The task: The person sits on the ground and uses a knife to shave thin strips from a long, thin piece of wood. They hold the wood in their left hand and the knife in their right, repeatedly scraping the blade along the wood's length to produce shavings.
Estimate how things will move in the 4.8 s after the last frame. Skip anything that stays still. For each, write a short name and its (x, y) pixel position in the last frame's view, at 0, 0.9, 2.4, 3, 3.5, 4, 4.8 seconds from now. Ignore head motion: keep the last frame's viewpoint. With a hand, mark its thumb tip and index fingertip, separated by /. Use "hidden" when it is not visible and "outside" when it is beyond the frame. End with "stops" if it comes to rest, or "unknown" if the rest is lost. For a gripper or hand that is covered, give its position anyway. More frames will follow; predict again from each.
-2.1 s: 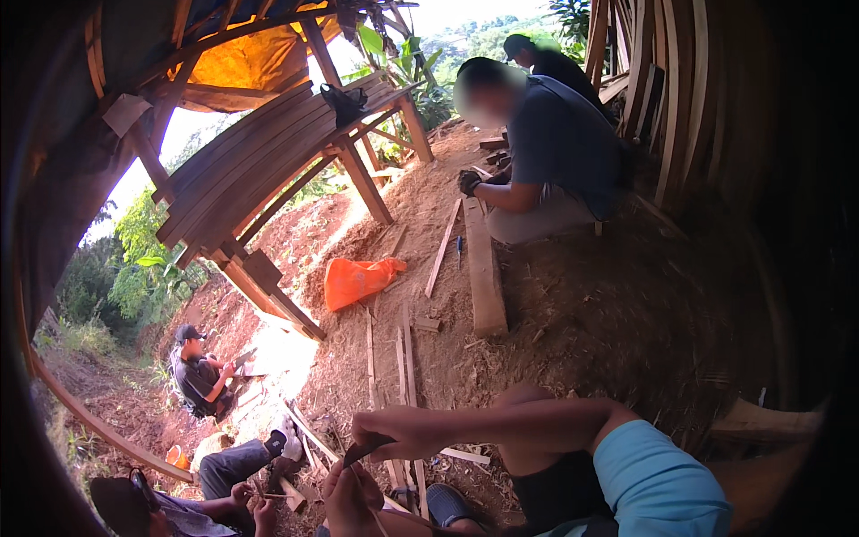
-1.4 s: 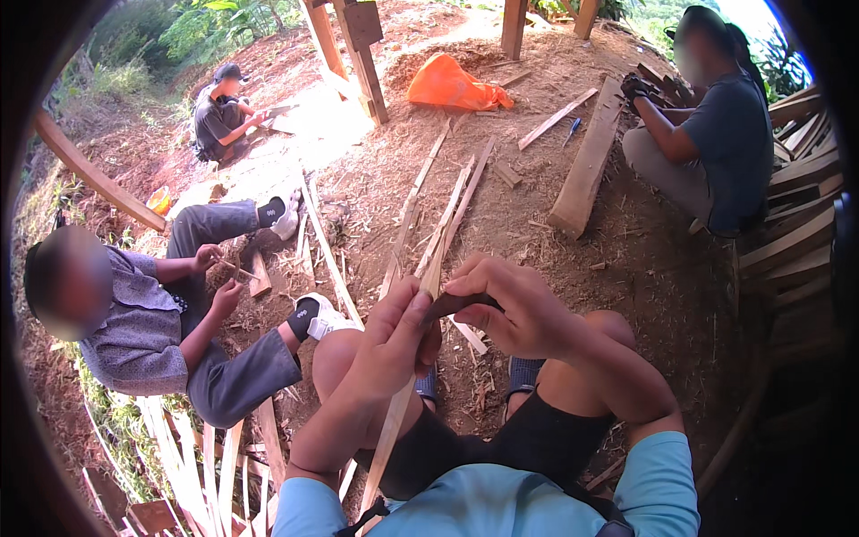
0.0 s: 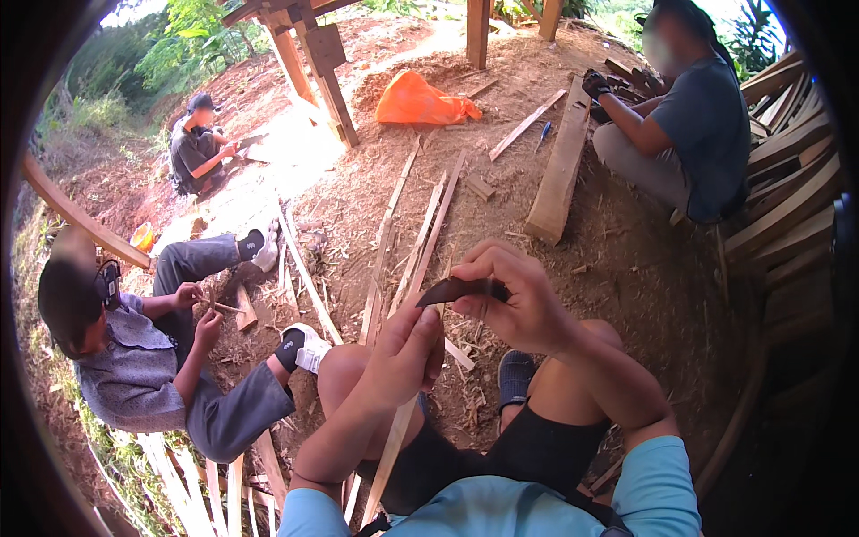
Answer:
small dark curved knife: (463, 289) (439, 298) (429, 295) (453, 273) (537, 160) (431, 249) (434, 265)
long thin pointed wood strip: (401, 416) (378, 412) (399, 406) (430, 404) (454, 430) (379, 404) (386, 399)
left hand: (431, 309)/(447, 319) (400, 299)/(417, 318) (397, 297)/(421, 317) (423, 297)/(444, 310) (477, 328)/(477, 352) (389, 305)/(406, 328) (399, 274)/(412, 285)
right hand: (457, 300)/(463, 277) (436, 315)/(436, 289) (436, 310)/(440, 289) (459, 286)/(468, 274) (513, 180)/(528, 177) (445, 261)/(452, 246) (432, 276)/(432, 258)

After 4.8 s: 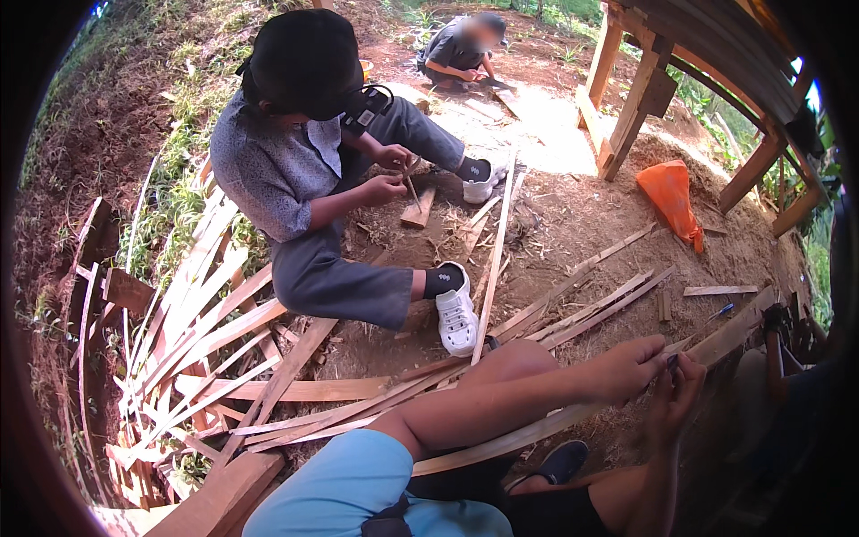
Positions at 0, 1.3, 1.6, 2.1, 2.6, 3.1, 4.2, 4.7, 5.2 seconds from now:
small dark curved knife: (674, 367) (676, 369) (677, 359) (686, 356) (684, 360) (740, 336) (682, 369) (688, 372) (696, 363)
long thin pointed wood strip: (557, 423) (544, 427) (574, 414) (614, 408) (620, 410) (613, 439) (618, 424) (618, 430) (616, 438)
left hand: (668, 357)/(662, 369) (662, 356)/(661, 377) (675, 345)/(671, 361) (677, 346)/(671, 363) (675, 355)/(667, 370) (676, 385)/(664, 399) (675, 356)/(671, 377) (675, 364)/(667, 383) (675, 377)/(661, 396)
right hand: (666, 372)/(677, 361) (672, 379)/(679, 360) (672, 371)/(679, 362) (680, 366)/(695, 361) (684, 368)/(698, 365) (729, 345)/(731, 348) (682, 377)/(690, 375) (683, 378)/(691, 374) (702, 366)/(709, 365)

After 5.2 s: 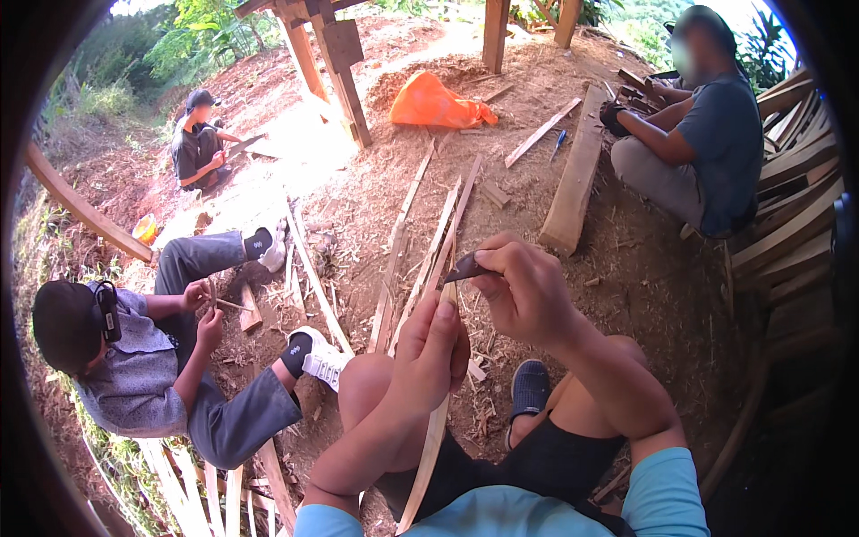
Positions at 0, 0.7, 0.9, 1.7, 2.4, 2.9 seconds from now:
small dark curved knife: (468, 267) (482, 289) (494, 271) (487, 279) (505, 258) (486, 293)
long thin pointed wood strip: (439, 409) (426, 401) (428, 407) (412, 403) (401, 399) (412, 417)
left hand: (453, 304)/(461, 328) (454, 293)/(459, 314) (466, 300)/(469, 320) (455, 298)/(467, 315) (426, 308)/(448, 322) (449, 323)/(460, 317)
right hand: (480, 262)/(492, 251) (481, 301)/(490, 278) (487, 286)/(499, 265) (482, 287)/(494, 264) (503, 268)/(512, 252) (481, 304)/(492, 285)

